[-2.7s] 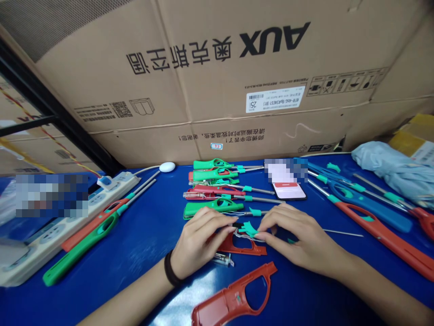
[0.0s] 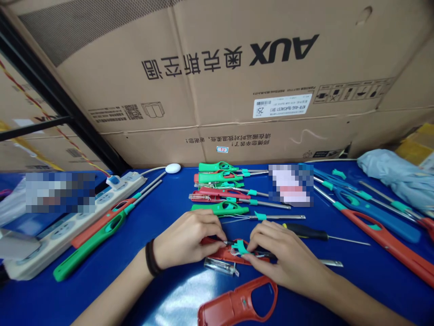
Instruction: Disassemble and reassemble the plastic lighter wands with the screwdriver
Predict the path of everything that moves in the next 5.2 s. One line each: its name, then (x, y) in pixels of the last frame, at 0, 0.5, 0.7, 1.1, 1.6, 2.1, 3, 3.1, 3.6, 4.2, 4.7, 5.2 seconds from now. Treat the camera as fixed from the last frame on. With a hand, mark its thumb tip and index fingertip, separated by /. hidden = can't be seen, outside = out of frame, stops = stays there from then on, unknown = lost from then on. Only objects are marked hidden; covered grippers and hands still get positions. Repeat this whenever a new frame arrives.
red lighter body half: (232, 254) (231, 253) (233, 248) (233, 246) stops
teal trigger with igniter: (239, 247) (241, 244) (243, 240) (246, 241) (248, 238) (251, 233) (246, 237) stops
metal lighter nozzle tube with wires: (301, 260) (302, 257) (305, 254) (302, 250) (302, 244) (303, 241) (300, 243) stops
left hand: (225, 245)/(228, 245) (226, 248)/(227, 245) (229, 241)/(230, 239) (232, 240)/(237, 233) (230, 239)/(232, 235) (231, 239)/(232, 236) (232, 240)/(234, 235) (232, 241)/(234, 237) (232, 239)/(238, 239) (235, 251)/(240, 241) (247, 252)/(245, 246) (245, 250)/(245, 251)
right hand: (248, 254)/(253, 255) (250, 251)/(248, 250) (254, 245)/(254, 248) (255, 245)/(258, 251) (258, 241)/(257, 244) (261, 237)/(262, 239) (258, 243)/(256, 245) (257, 243)/(256, 243) (260, 240)/(256, 244) (259, 239)/(255, 243) (259, 239)/(255, 244) (259, 241)/(257, 247)

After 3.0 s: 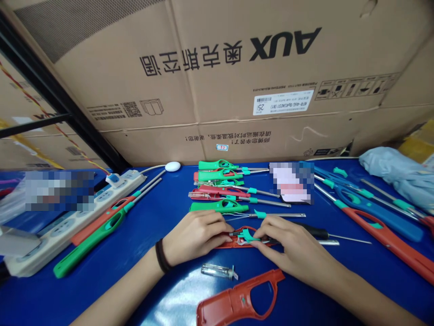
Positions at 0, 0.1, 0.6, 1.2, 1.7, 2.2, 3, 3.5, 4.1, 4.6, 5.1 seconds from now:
red lighter body half: (233, 243) (233, 243) (233, 243) (232, 243) (233, 242) (234, 242) (237, 239) stops
metal lighter nozzle tube with wires: (300, 242) (301, 242) (300, 242) (300, 242) (299, 242) (298, 244) (300, 251) (301, 248) (300, 250) stops
left hand: (231, 238)/(234, 233) (231, 239)/(233, 235) (231, 237)/(238, 238) (234, 249)/(239, 239) (246, 250)/(245, 244) (244, 249)/(244, 249) (245, 246)/(243, 242) (243, 245)/(243, 242) (244, 246)/(244, 240) (242, 246)/(242, 244) (244, 250)/(236, 245)
right hand: (257, 241)/(255, 243) (257, 241)/(256, 241) (260, 238)/(255, 242) (259, 237)/(255, 241) (259, 237)/(255, 242) (259, 239)/(256, 245) (270, 249)/(266, 246) (267, 248)/(261, 248) (259, 244)/(259, 246) (261, 243)/(260, 246) (248, 247)/(245, 251)

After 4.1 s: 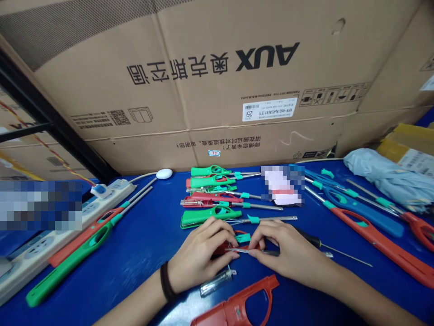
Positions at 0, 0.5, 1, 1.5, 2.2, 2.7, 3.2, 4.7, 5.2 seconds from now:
teal trigger with igniter: (243, 238) (241, 240) (237, 241) stops
clear fuel tank: (216, 283) (216, 283) (216, 283) (217, 277) (217, 254) (216, 254) (215, 255) (220, 250) (220, 250)
empty red lighter cover half: (233, 308) (233, 308) (233, 308) (225, 299) stops
left hand: (238, 255)/(238, 248) (236, 255)/(237, 253) (238, 259)/(230, 254) (228, 282)/(227, 274) (227, 256)/(231, 251) (225, 256)/(230, 250) (226, 258)/(231, 251) (228, 254)/(235, 246) (230, 255)/(238, 245)
right hand: (253, 250)/(254, 253) (255, 250)/(254, 253) (242, 255)/(239, 259) (241, 258)/(238, 255) (244, 250)/(236, 249) (243, 249)/(240, 250) (244, 251)/(241, 253) (245, 249)/(243, 248) (247, 245)/(243, 249)

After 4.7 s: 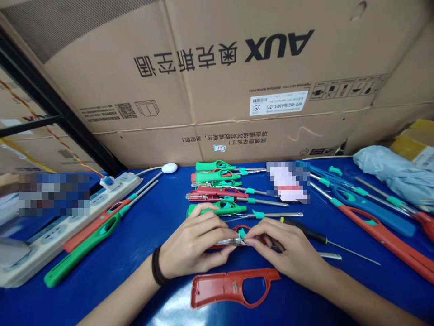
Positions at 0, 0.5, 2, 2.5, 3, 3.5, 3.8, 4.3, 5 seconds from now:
clear fuel tank: (226, 242) (226, 242) (217, 240) (219, 238) (220, 237) (217, 242) stops
left hand: (233, 246)/(240, 239) (235, 247)/(243, 238) (224, 246)/(231, 243) (222, 240)/(232, 238) (225, 243)/(235, 232) (225, 247)/(227, 244) (222, 246)/(227, 240) (227, 247)/(229, 241) (226, 246)/(230, 239)

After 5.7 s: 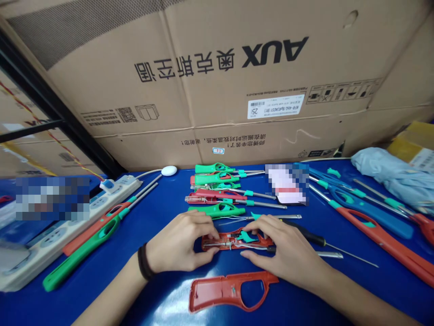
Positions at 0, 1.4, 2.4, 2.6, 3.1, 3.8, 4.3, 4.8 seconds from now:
left hand: (215, 249)/(219, 246) (212, 251)/(216, 250) (223, 249)/(228, 244) (225, 247)/(227, 249) (238, 254)/(237, 244) (240, 249)/(237, 244) (239, 247)/(238, 246) (238, 247)/(237, 252)
right hand: (247, 250)/(247, 235) (251, 240)/(245, 238) (255, 240)/(244, 240) (256, 239)/(245, 240) (256, 242)/(245, 241) (255, 237)/(247, 238) (255, 240)/(245, 239) (257, 244)/(246, 248)

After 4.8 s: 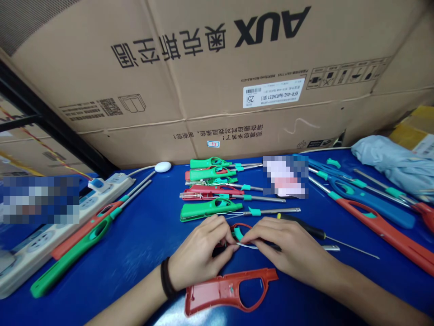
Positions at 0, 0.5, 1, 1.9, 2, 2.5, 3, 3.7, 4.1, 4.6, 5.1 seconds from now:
left hand: (235, 244)/(234, 249) (236, 245)/(238, 234) (239, 246)/(241, 228) (239, 246)/(243, 229) (238, 246)/(243, 228) (237, 243)/(244, 226) (236, 225)/(240, 221) (237, 225)/(240, 227) stops
right hand: (254, 240)/(243, 245) (256, 240)/(243, 248) (255, 241)/(242, 247) (251, 233)/(240, 228) (252, 229)/(243, 225) (257, 246)/(241, 246) (254, 252)/(237, 248) (265, 240)/(264, 244) (256, 238)/(255, 242) (256, 235)/(252, 239) (257, 240)/(253, 242)

